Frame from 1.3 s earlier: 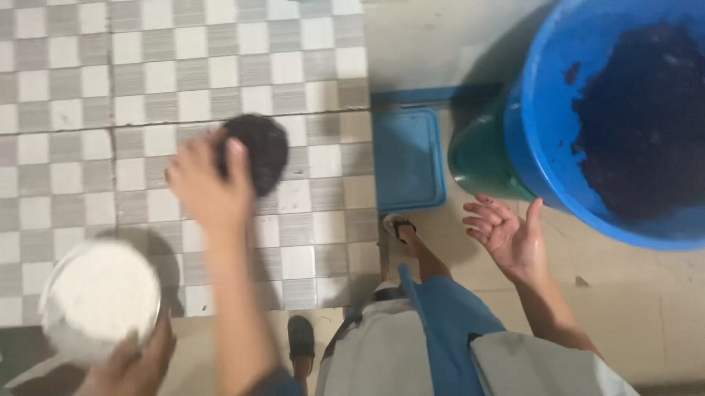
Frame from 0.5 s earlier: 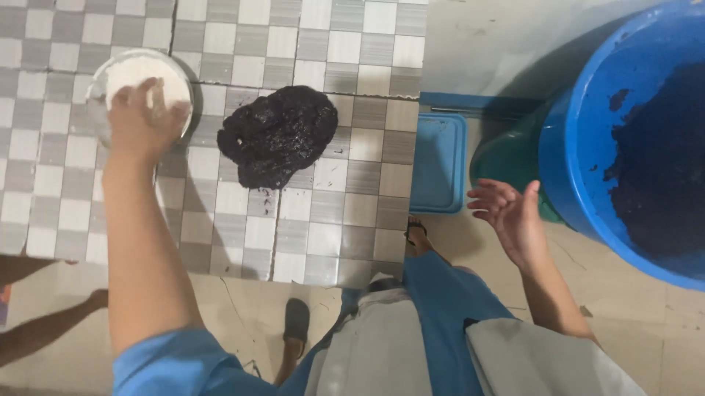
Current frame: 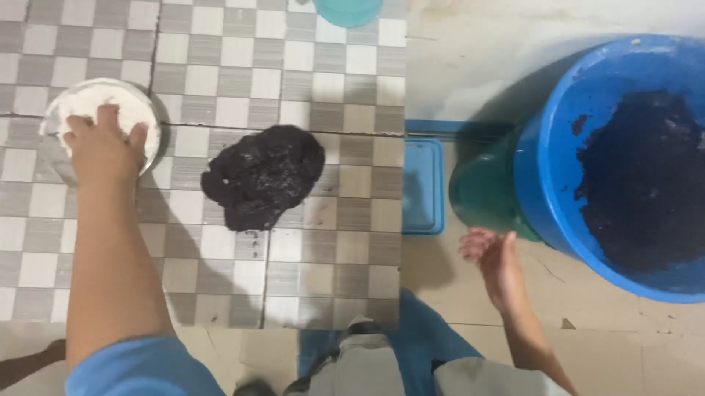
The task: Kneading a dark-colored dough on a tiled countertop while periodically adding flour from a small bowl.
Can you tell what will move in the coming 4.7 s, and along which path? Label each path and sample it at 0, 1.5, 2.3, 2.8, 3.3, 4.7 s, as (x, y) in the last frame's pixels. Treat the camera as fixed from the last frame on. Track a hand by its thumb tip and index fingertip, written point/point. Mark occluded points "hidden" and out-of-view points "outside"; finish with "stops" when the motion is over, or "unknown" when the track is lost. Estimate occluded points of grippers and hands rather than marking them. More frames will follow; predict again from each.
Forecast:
left hand: (138, 125)/(112, 112) (129, 142)/(138, 114) (98, 117)/(93, 88) (108, 80)/(119, 101) (261, 115)/(259, 114) (217, 129)/(248, 128)
right hand: (513, 233)/(469, 231) (386, 276)/(365, 258) (372, 242)/(355, 234) (373, 242)/(361, 237) (344, 252)/(327, 246) (341, 265)/(330, 260)

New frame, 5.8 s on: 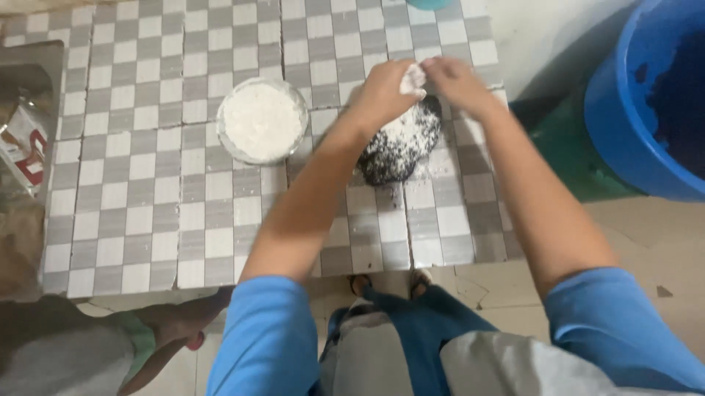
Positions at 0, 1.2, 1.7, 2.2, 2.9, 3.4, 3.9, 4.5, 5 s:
dark purple dough lump: (400, 139) (399, 99) (407, 145) (409, 133) stops
left hand: (420, 96)/(422, 70) (400, 79)/(385, 61) (414, 192)/(413, 166) (388, 175)/(391, 170) (262, 118)/(259, 108) (306, 74)/(289, 83) (438, 92)/(437, 79) (418, 111)/(422, 89) (433, 108)/(431, 99)
right hand: (422, 60)/(416, 73) (392, 109)/(400, 55) (412, 200)/(420, 166) (434, 176)/(432, 161) (458, 157)/(458, 169) (456, 155)/(451, 163) (473, 170)/(467, 175) (471, 179)/(466, 181) (482, 149)/(477, 139)

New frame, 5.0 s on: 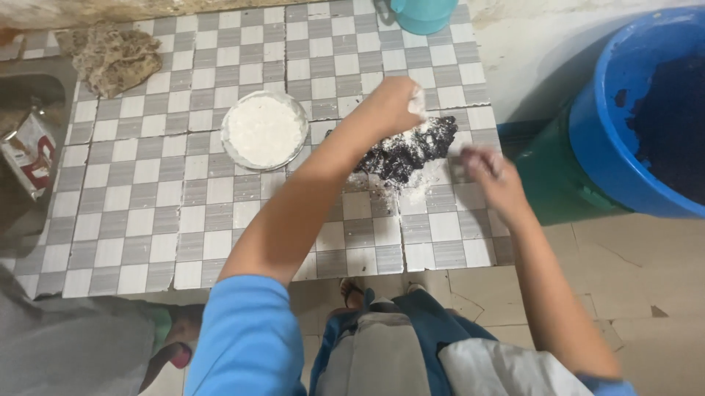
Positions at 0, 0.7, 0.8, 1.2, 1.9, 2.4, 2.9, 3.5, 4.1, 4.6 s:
dark purple dough lump: (401, 148) (396, 170) (396, 171) (397, 133) (397, 156) (400, 144) (408, 199) (396, 131) (401, 173) (401, 173)
left hand: (421, 122)/(419, 114) (401, 203)/(390, 155) (398, 202)/(394, 163) (396, 121)/(386, 92) (406, 199)/(397, 159) (384, 116)/(385, 117) (413, 253)/(401, 207) (406, 127)/(385, 109) (289, 124)/(285, 110) (277, 119)/(268, 124)
right hand: (466, 160)/(462, 151) (392, 206)/(409, 138) (392, 217)/(398, 156) (401, 135)/(399, 98) (412, 201)/(410, 153) (405, 111)/(418, 112) (412, 260)/(415, 209) (401, 157)/(405, 107) (435, 173)/(436, 148) (467, 161)/(465, 158)

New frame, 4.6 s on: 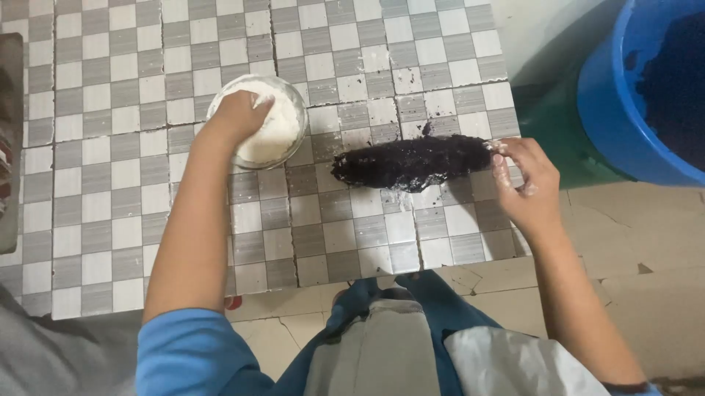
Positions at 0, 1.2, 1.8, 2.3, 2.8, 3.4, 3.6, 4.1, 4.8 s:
dark purple dough lump: (412, 162) (412, 162) (412, 162) (412, 162) (412, 162) (412, 162) (412, 162) (407, 178) (401, 105)
left hand: (270, 105)/(260, 109) (350, 136)/(365, 117) (252, 108)/(241, 99) (364, 128)/(343, 145) (488, 139)/(486, 135) (440, 125)/(450, 134) (417, 139)/(416, 149) (405, 200)/(386, 166) (403, 85)/(395, 60)
right hand: (495, 155)/(492, 151) (502, 162)/(505, 137) (505, 155)/(504, 142) (520, 160)/(517, 150) (523, 161)/(514, 152) (440, 133)/(436, 134) (447, 151)/(432, 118) (418, 229)/(426, 160) (403, 99)/(411, 76)

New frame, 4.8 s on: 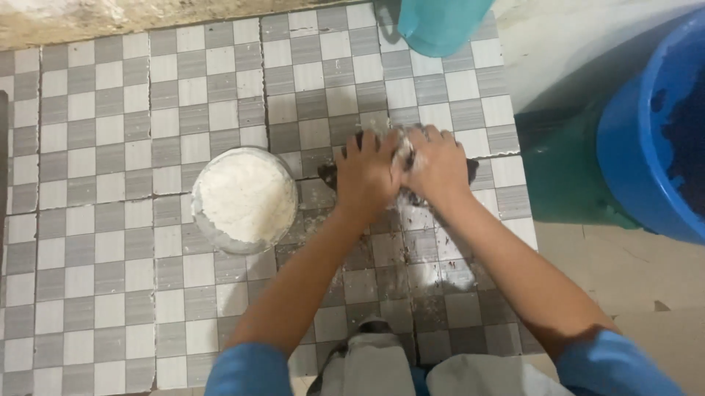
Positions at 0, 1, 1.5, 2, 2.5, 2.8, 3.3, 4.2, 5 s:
dark purple dough lump: (401, 165) (408, 255) (426, 251) (388, 233) (426, 204) (424, 148) (427, 240) (459, 306) (462, 203)
left hand: (401, 158)/(393, 131) (372, 280)/(367, 233) (430, 294)/(389, 240) (369, 205)/(365, 174) (459, 242)/(456, 196) (440, 130)/(426, 105) (451, 298)/(433, 252) (478, 382)/(490, 343) (492, 189)/(485, 173)
right hand: (403, 165)/(412, 140) (455, 287)/(472, 248) (468, 263)/(454, 239) (369, 285)/(404, 189) (447, 233)/(457, 200) (408, 184)/(447, 125) (440, 305)/(446, 237) (470, 371)/(482, 327) (449, 246)/(496, 174)

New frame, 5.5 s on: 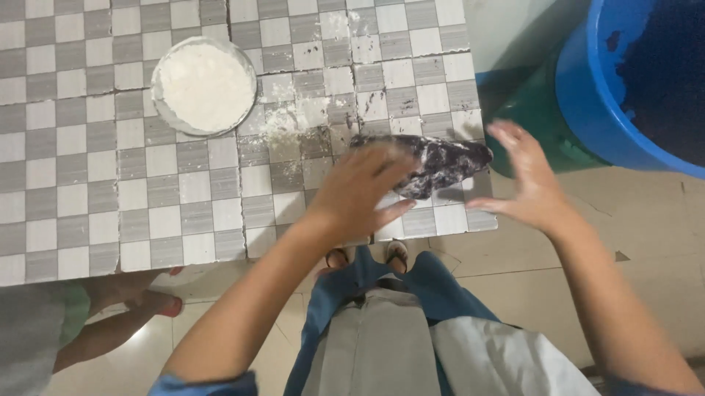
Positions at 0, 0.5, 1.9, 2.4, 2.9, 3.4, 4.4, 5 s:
dark purple dough lump: (424, 165) (332, 131) (302, 83) (322, 130) (361, 170) (352, 74) (362, 159) (338, 110)
left hand: (413, 205)/(420, 166) (354, 176)/(318, 104) (339, 110)/(319, 74) (303, 96)/(304, 85) (377, 235)/(374, 189) (344, 44)/(346, 47) (372, 195)/(347, 128) (364, 184)/(339, 126)
right hand: (468, 213)/(491, 128) (350, 164)/(335, 97) (342, 156)/(310, 68) (320, 99)/(333, 92) (379, 245)/(373, 192) (341, 107)/(360, 71) (362, 158)/(377, 128) (332, 96)/(331, 94)

